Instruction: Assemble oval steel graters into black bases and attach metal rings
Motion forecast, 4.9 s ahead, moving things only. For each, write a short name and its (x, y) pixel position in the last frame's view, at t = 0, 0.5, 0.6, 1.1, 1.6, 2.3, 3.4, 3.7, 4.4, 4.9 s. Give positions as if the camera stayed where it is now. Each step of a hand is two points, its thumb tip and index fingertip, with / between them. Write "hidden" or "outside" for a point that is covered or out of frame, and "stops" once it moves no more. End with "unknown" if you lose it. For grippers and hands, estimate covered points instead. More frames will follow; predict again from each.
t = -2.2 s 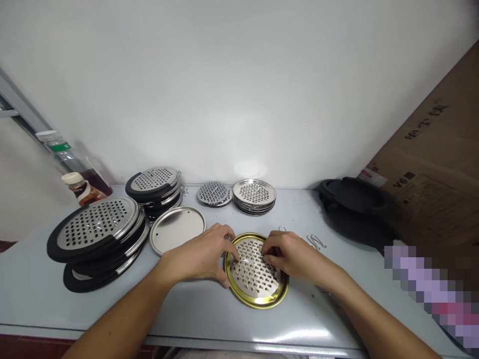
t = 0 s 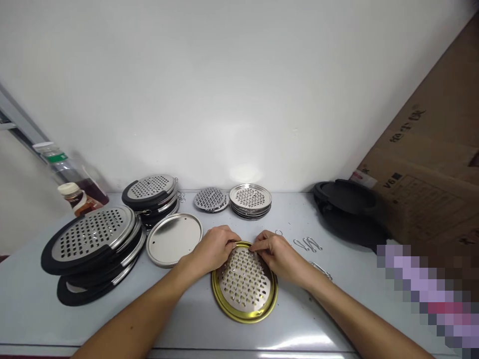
perforated steel grater lid: (250, 196) (250, 196) (250, 196) (250, 196) (248, 198) (252, 214) (246, 276) (245, 275) (244, 270) (245, 269)
left hand: (235, 242)/(244, 246) (232, 237)/(241, 236) (229, 232)/(239, 231) (231, 238)/(238, 238) (232, 239)/(237, 243) (220, 211)/(221, 201) (222, 263)/(222, 252) (226, 298)/(229, 256) (225, 296)/(234, 256) (223, 291)/(232, 254)
right hand: (263, 251)/(245, 256) (263, 241)/(250, 241) (268, 230)/(258, 228) (269, 216)/(260, 213) (268, 206)/(261, 209) (285, 222)/(280, 223) (268, 267)/(265, 252) (266, 305)/(264, 262) (261, 311)/(260, 257) (309, 251)/(299, 240)

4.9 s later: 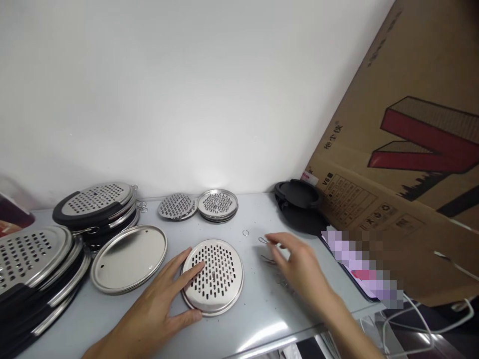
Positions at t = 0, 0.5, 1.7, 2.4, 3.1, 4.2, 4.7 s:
metal wire hook clip: (273, 239) (273, 238) (277, 237) (256, 207) (217, 235) (217, 237) (211, 244)
small open metal ring: (245, 232) (245, 232) (252, 243) (252, 245) (207, 234) (203, 243) (210, 244)
left hand: (191, 307)/(199, 264) (205, 271)/(212, 253) (249, 243)/(252, 239) (252, 249)/(253, 245) (207, 240)/(209, 227) (202, 243)/(203, 242) (204, 244)/(211, 243)
right hand: (270, 248)/(263, 239) (283, 241)/(274, 234) (284, 241)/(280, 241) (257, 213)/(252, 206) (226, 235)/(223, 234) (226, 237)/(222, 236) (216, 248)/(214, 247)

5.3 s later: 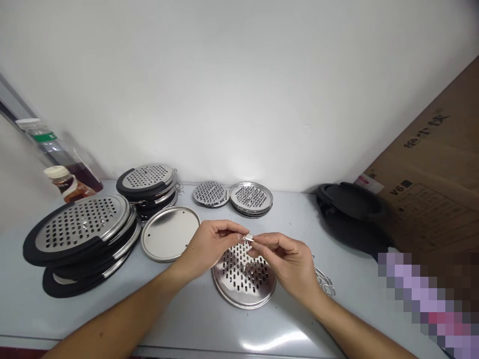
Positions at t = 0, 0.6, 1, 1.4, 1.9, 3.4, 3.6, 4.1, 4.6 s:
metal wire hook clip: (249, 239) (249, 243) (250, 243) (251, 245) (254, 243) (254, 244) (260, 243) (285, 252) (284, 260)
small open metal ring: (245, 237) (245, 241) (246, 243) (247, 245) (246, 241) (251, 244) (256, 243) (280, 252) hidden
left hand: (244, 235)/(249, 233) (248, 241)/(252, 235) (251, 248)/(256, 241) (254, 247)/(254, 244) (243, 237)/(248, 237) (245, 244)/(255, 245) (248, 244)/(252, 245) (248, 259)/(255, 245) (246, 260)/(254, 247)
right hand: (256, 245)/(253, 242) (251, 247)/(252, 246) (256, 249)/(251, 245) (257, 252)/(253, 250) (262, 246)/(257, 246) (255, 249)/(244, 238) (265, 251)/(258, 247) (286, 251)/(286, 252) (286, 256)/(286, 260)

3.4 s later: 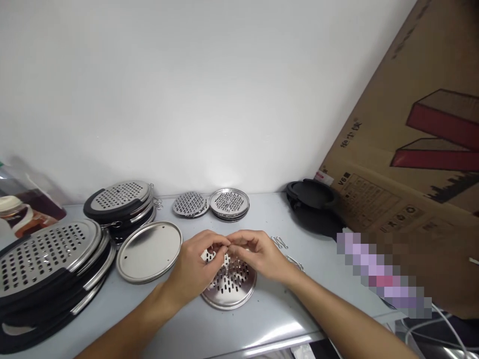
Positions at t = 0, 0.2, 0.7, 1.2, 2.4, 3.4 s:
perforated steel grater lid: (228, 273) (228, 273) (228, 273) (228, 273) (228, 273) (222, 286)
black plastic base: (311, 194) (311, 194) (311, 194) (311, 194) (303, 196) (235, 267)
metal wire hook clip: (230, 245) (235, 243) (262, 249) (261, 257) stops
small open metal ring: (228, 246) (232, 244) (258, 250) hidden (254, 253) (254, 253)
left hand: (224, 247)/(232, 247) (226, 247)/(231, 247) (229, 262)/(235, 247) (228, 263)/(234, 250) (209, 306)/(220, 245) (207, 335)/(208, 272)
right hand: (232, 250)/(222, 242) (242, 250)/(236, 248) (264, 248)/(264, 249) (264, 253)/(265, 256) (330, 189)/(329, 180) (257, 274)/(256, 255)

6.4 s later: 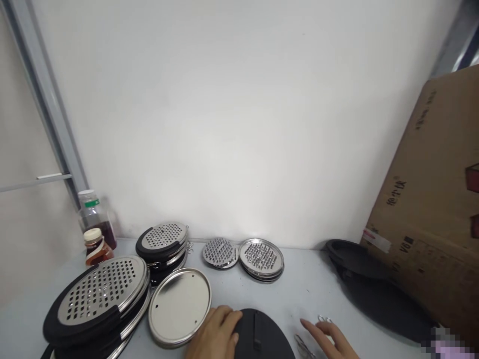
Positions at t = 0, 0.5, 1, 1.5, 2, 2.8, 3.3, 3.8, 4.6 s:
black plastic base: (258, 342) outside stops
metal wire hook clip: (303, 346) (305, 324) (267, 301) (264, 303) (268, 297) (266, 303) (258, 303) (259, 307) (260, 309)
small open metal ring: (285, 325) (272, 313) (260, 302) (260, 303) (268, 309) (262, 303) (255, 302) (255, 307) hidden
left hand: (231, 340)/(244, 315) (247, 328)/(263, 311) (261, 309)/(263, 298) (259, 303)/(260, 306) (264, 319)/(271, 318) (264, 302)/(265, 300) (254, 304)/(256, 303) (248, 306)/(257, 305) (247, 318)/(258, 312)

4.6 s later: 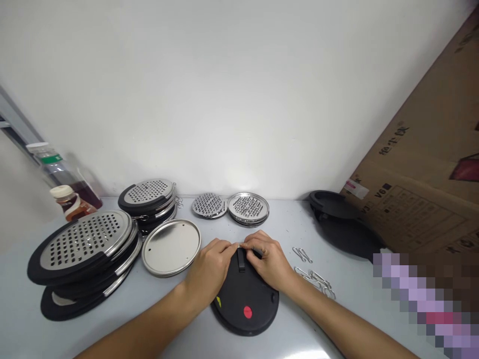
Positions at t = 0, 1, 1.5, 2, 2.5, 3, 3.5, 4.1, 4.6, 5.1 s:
left hand: (231, 253)/(242, 248) (233, 253)/(246, 252) (235, 256)/(246, 253) (236, 258)/(246, 252) (235, 248)/(245, 246) (237, 246)/(244, 244) (235, 248)/(245, 243) (235, 247)/(248, 242) (237, 244)/(242, 245) (241, 240)/(247, 240)
right hand: (250, 249)/(239, 252) (251, 251)/(244, 256) (251, 251)/(245, 259) (251, 251)/(245, 259) (251, 250)/(244, 254) (253, 249)/(245, 249) (253, 248)/(247, 248) (253, 249)/(246, 249) (251, 245)/(244, 245) (256, 242)/(249, 242)

